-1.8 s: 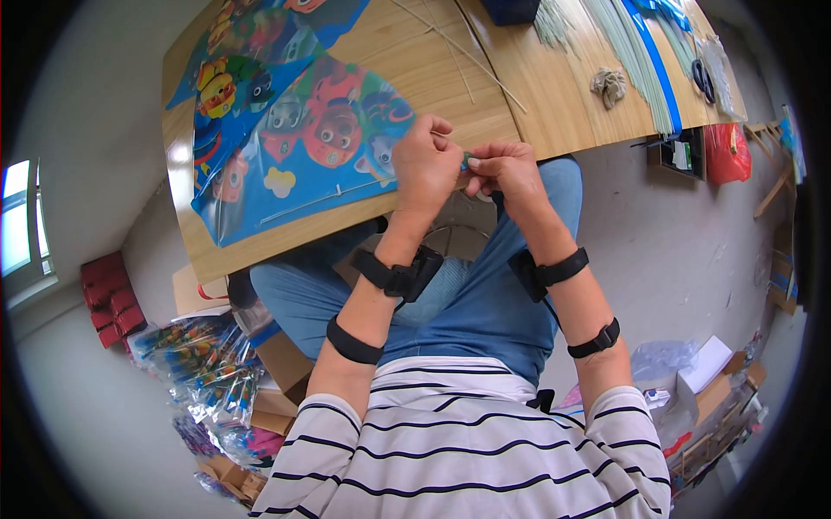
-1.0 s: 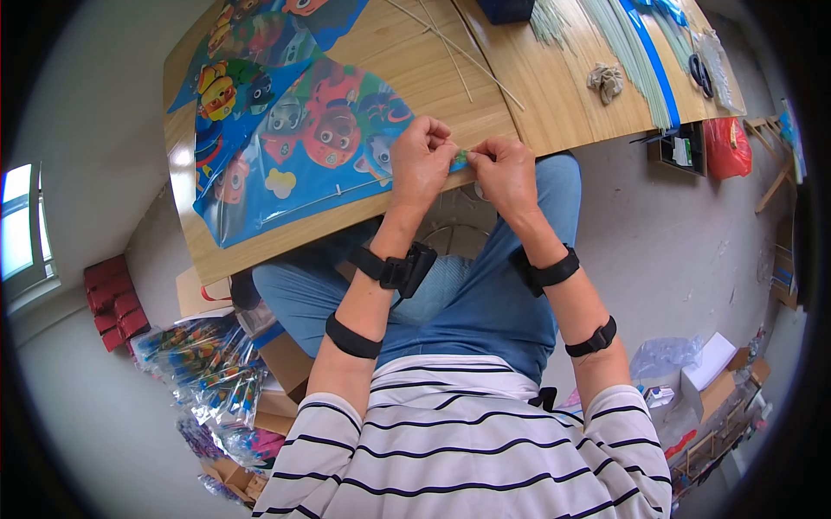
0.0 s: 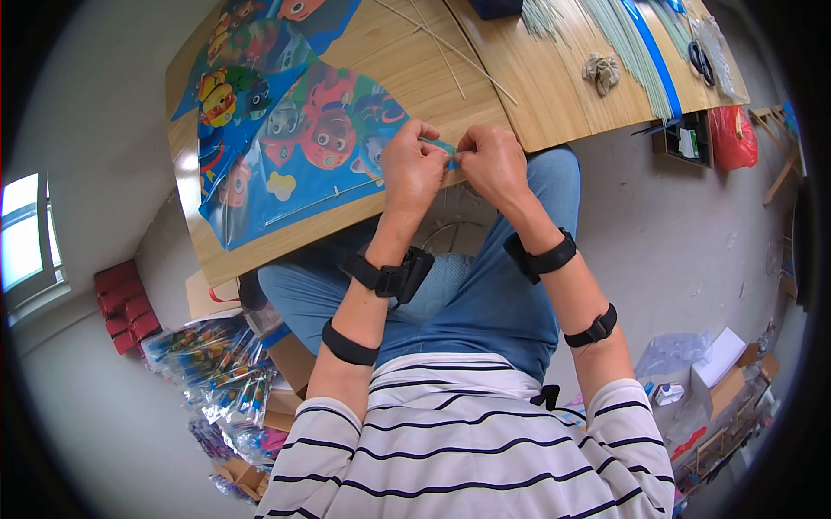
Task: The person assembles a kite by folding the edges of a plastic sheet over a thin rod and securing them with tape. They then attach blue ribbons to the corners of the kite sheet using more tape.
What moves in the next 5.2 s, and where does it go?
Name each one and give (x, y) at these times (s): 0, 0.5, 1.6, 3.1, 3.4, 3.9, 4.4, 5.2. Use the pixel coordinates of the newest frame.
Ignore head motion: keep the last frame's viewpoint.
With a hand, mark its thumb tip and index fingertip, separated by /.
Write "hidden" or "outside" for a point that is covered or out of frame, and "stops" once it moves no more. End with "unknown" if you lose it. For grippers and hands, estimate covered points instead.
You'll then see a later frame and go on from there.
left hand: (443, 154)/(435, 139) (445, 153)/(437, 136) (440, 151)/(431, 136) (444, 159)/(433, 141) (445, 158)/(435, 138) (444, 155)/(435, 136) (436, 187)/(431, 176) (441, 156)/(426, 146)
right hand: (467, 154)/(465, 152) (465, 157)/(456, 152) (455, 158)/(450, 156) (460, 162)/(453, 160) (460, 161)/(454, 163) (460, 162)/(452, 162) (470, 181)/(465, 181) (475, 146)/(475, 146)

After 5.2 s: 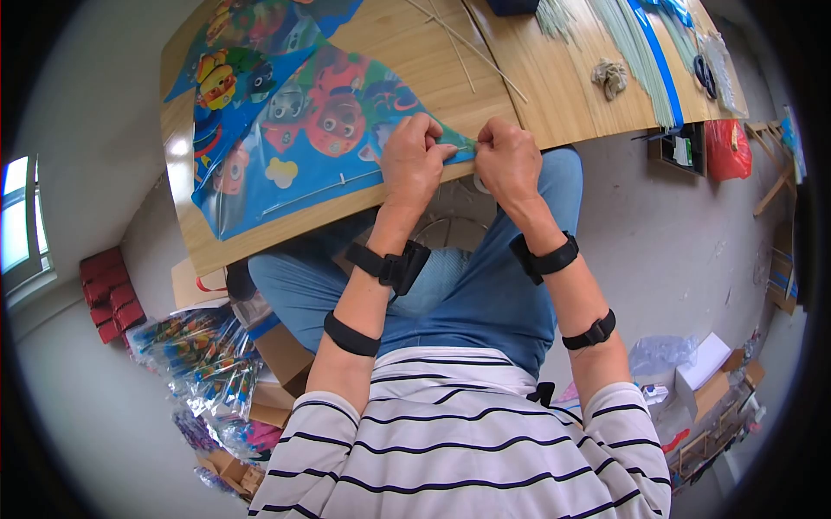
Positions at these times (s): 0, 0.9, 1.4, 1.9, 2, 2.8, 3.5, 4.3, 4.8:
left hand: (449, 149)/(435, 137) (453, 147)/(436, 137) (464, 138)/(451, 129) (466, 140)/(455, 131) (465, 139)/(455, 131) (450, 136)/(442, 123) (455, 145)/(440, 106) unknown
right hand: (484, 140)/(483, 141) (478, 144)/(491, 142) (489, 141)/(490, 139) (490, 142)/(492, 139) (490, 141)/(492, 139) (495, 140)/(493, 139) (477, 131)/(481, 132) (502, 129)/(506, 129) (474, 137)/(480, 132)

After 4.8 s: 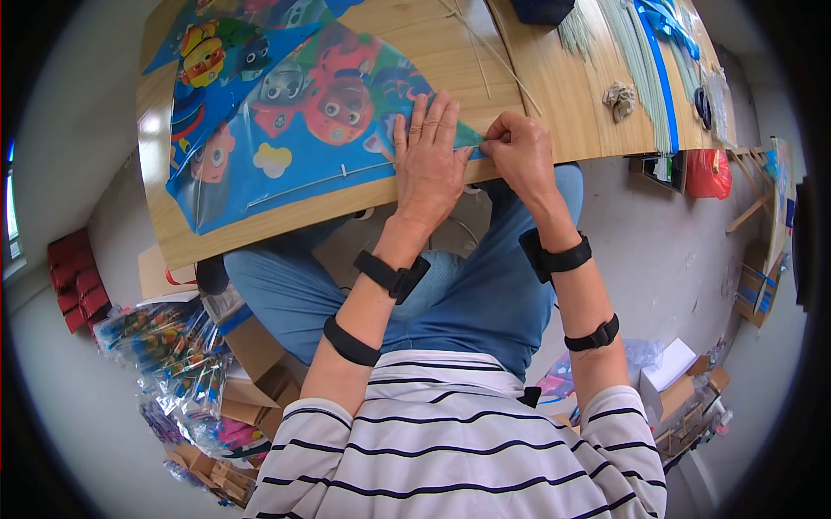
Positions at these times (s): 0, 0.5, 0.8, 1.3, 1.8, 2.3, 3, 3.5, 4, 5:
blue cartoon-printed plastic kite sheet: (295, 112) (294, 112) (294, 113) (291, 112) (288, 111) (285, 113) (256, 105) (283, 121) (287, 98) (285, 100)
thin pale rod with white connector: (344, 171) (344, 171) (344, 171) (342, 173) (339, 175) (335, 178) (332, 189) (330, 197) (335, 164) (334, 166)
right hand: (487, 144)/(493, 139) (488, 144)/(493, 140) (496, 140)/(494, 139) (525, 142)/(525, 134) (493, 177)/(509, 144) (498, 146)/(497, 140) (495, 145)/(501, 138) (519, 192)/(531, 166) (439, 211)/(460, 149) (481, 128)/(487, 124)

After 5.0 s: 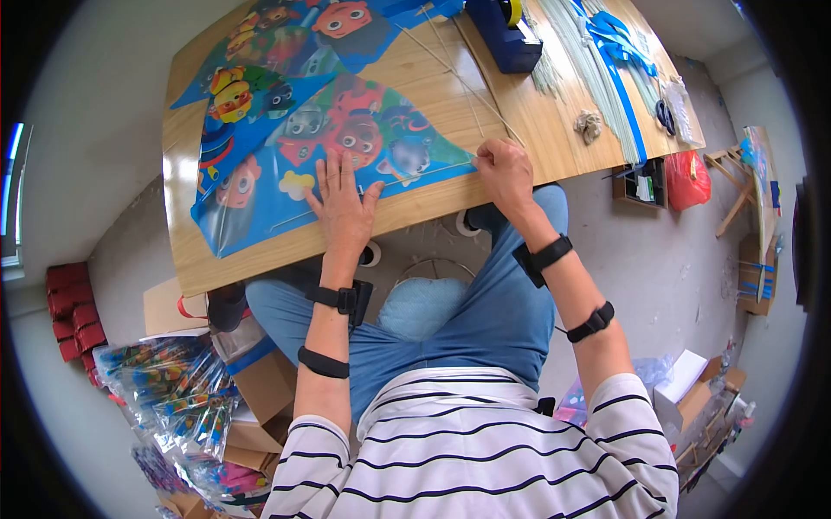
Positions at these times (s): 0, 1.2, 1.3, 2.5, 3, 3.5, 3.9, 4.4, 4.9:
small piece of clear tape: hidden hidden hidden (533, 40) (536, 77) (529, 69) (387, 158) (355, 182) (358, 187)
right hand: (478, 160)/(482, 156) (483, 159)/(485, 155) (482, 158)/(486, 154) (530, 29)/(534, 32) (546, 68)/(537, 74) (532, 64)/(532, 65) (393, 152)/(394, 153) (362, 177)/(366, 177) (363, 178)/(363, 178)

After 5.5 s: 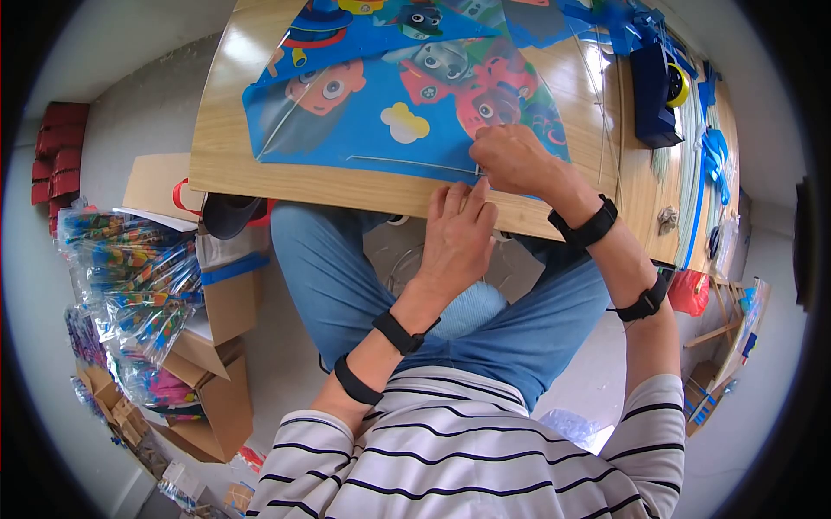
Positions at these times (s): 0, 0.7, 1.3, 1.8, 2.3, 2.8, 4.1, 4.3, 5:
small piece of clear tape: hidden hidden hidden (680, 129) (677, 138) (673, 150) (672, 142) (672, 144) (655, 144)
left hand: (488, 238)/(489, 213) (488, 240)/(492, 204) (489, 240)/(494, 196) (488, 245)/(492, 214) (491, 246)/(492, 216) (488, 246)/(490, 221) (488, 245)/(491, 221) (488, 245)/(491, 222) (489, 249)/(500, 208)
right hand: (489, 167)/(491, 162) (508, 149)/(518, 143) (490, 159)/(498, 157) (688, 122)/(684, 126) (684, 136)/(679, 138) (681, 153)/(675, 158) (678, 150)/(679, 149) (676, 153)/(679, 151) (654, 142)/(652, 142)

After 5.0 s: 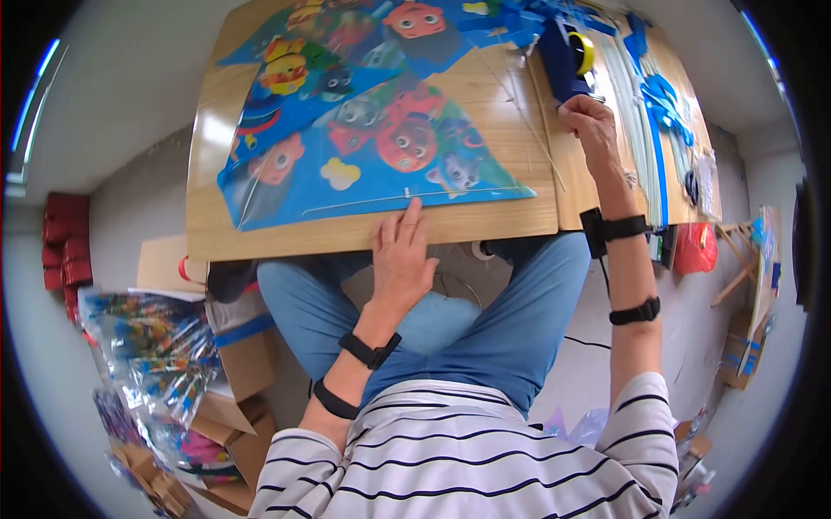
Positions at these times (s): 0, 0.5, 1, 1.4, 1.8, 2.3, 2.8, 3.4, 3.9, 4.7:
blue cartoon-printed plastic kite sheet: (355, 128) (355, 128) (355, 128) (355, 128) (355, 128) (355, 128) (355, 128) (355, 128) (334, 118) (328, 147)
thin pale rod with white connector: (408, 195) (408, 195) (408, 195) (408, 195) (408, 195) (408, 195) (408, 195) (408, 195) (422, 204) (441, 220)
small piece of clear tape: (562, 113) (390, 192) (391, 190) (391, 192) (392, 193) (397, 193) (401, 196) hidden hidden hidden
left hand: (430, 262)/(425, 223) (407, 272)/(394, 252) (413, 257)/(400, 241) (413, 251)/(402, 235) (412, 251)/(402, 233) (415, 248)/(403, 225) (416, 251)/(406, 225) (270, 187)/(261, 160) (228, 177)/(225, 175) (205, 219)/(199, 207)
right hand: (560, 111)/(560, 113) (401, 181)/(403, 182) (396, 180)/(398, 179) (396, 180)/(396, 180) (398, 182)/(395, 181) (402, 173)/(400, 168) (400, 189)/(416, 177) (460, 203)/(470, 181) (481, 181)/(501, 157) (411, 246)/(399, 222)

